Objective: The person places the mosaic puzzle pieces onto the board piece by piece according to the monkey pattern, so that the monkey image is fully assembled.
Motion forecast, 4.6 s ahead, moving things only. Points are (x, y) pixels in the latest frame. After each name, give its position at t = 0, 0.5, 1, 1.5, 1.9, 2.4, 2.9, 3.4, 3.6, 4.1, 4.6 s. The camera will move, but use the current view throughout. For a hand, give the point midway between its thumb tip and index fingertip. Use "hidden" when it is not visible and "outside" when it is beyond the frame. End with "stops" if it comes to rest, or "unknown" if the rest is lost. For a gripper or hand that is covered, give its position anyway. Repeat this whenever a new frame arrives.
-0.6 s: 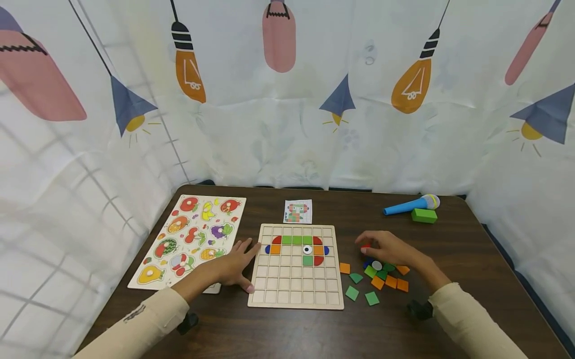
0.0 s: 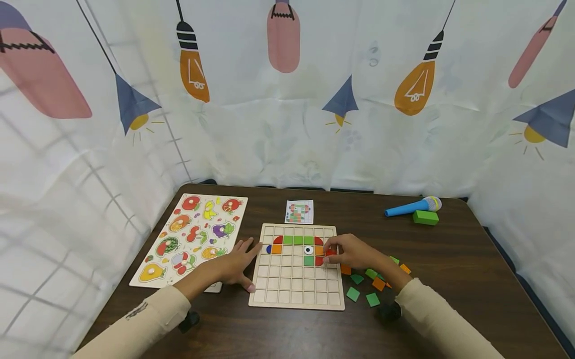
red quarter-circle mosaic tile: (330, 253) (293, 259) (280, 259) stops
right hand: (316, 261) (282, 265) (269, 265) (270, 265) (270, 264) (284, 258) (333, 256) (369, 266) stops

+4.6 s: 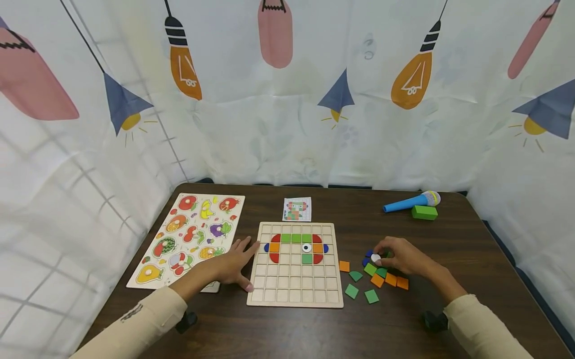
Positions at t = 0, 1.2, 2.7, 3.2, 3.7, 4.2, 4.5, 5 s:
light green square mosaic tile: (370, 269) (369, 268) (326, 254) (291, 257) (285, 257) stops
right hand: (368, 262) (363, 269) (315, 261) (280, 262) (274, 262) (275, 263) (276, 261) (334, 259)

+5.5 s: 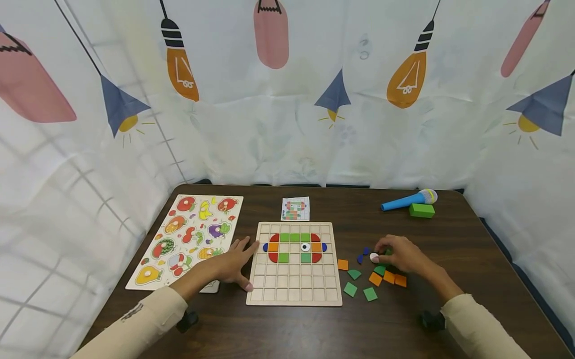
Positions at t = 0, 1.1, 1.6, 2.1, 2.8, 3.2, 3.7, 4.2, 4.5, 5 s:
round white eye tile: (374, 257) (362, 252) (338, 249) (325, 248) (292, 250) (288, 246) (285, 246) stops
right hand: (367, 260) (352, 256) (328, 252) (314, 251) (281, 253) (277, 252) stops

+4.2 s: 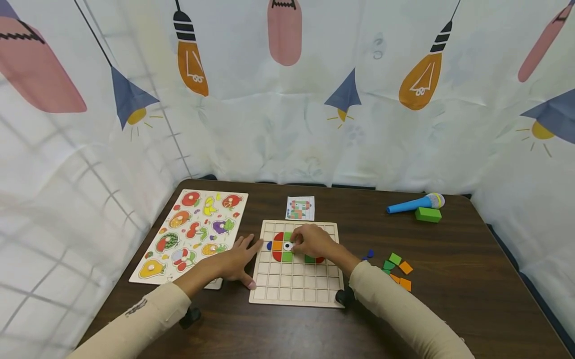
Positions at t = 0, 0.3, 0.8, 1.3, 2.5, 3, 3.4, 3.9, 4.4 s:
orange square mosaic tile: (347, 266) (347, 266) (347, 266) (347, 266) (347, 266) (347, 265) (348, 266) (350, 260) (324, 258)
right hand: (282, 249) (281, 250) (279, 250) (277, 249) (341, 260) (337, 267) (337, 269) (336, 261) (312, 265)

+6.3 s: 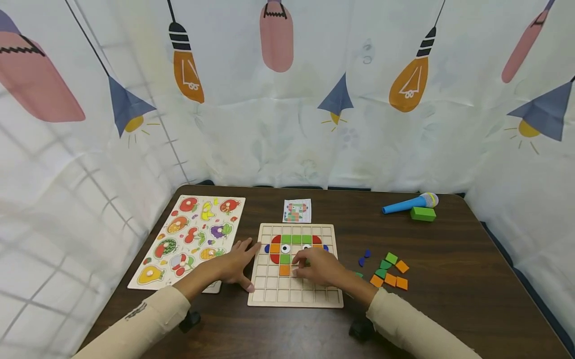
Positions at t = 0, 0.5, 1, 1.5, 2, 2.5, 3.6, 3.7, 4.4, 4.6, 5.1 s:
orange square mosaic tile: (402, 266) (401, 266) (401, 266) (401, 266) (398, 261) (357, 261) (297, 270) stops
right hand: (285, 273) (347, 265) (394, 269) (395, 269) (387, 261) (346, 265) (289, 275) (288, 274) (287, 273) (295, 270) (357, 274)

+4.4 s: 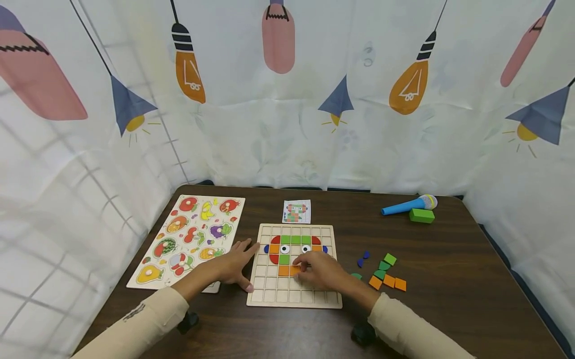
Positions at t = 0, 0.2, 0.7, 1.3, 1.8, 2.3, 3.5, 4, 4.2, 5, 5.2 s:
orange square mosaic tile: (400, 284) (400, 284) (400, 283) (400, 281) (399, 281) (400, 278) (307, 284) (295, 281) stops
right hand: (286, 274) (294, 270) (356, 275) (388, 284) (388, 285) (387, 281) (297, 288) (286, 288) (287, 287) (291, 285) (303, 282)

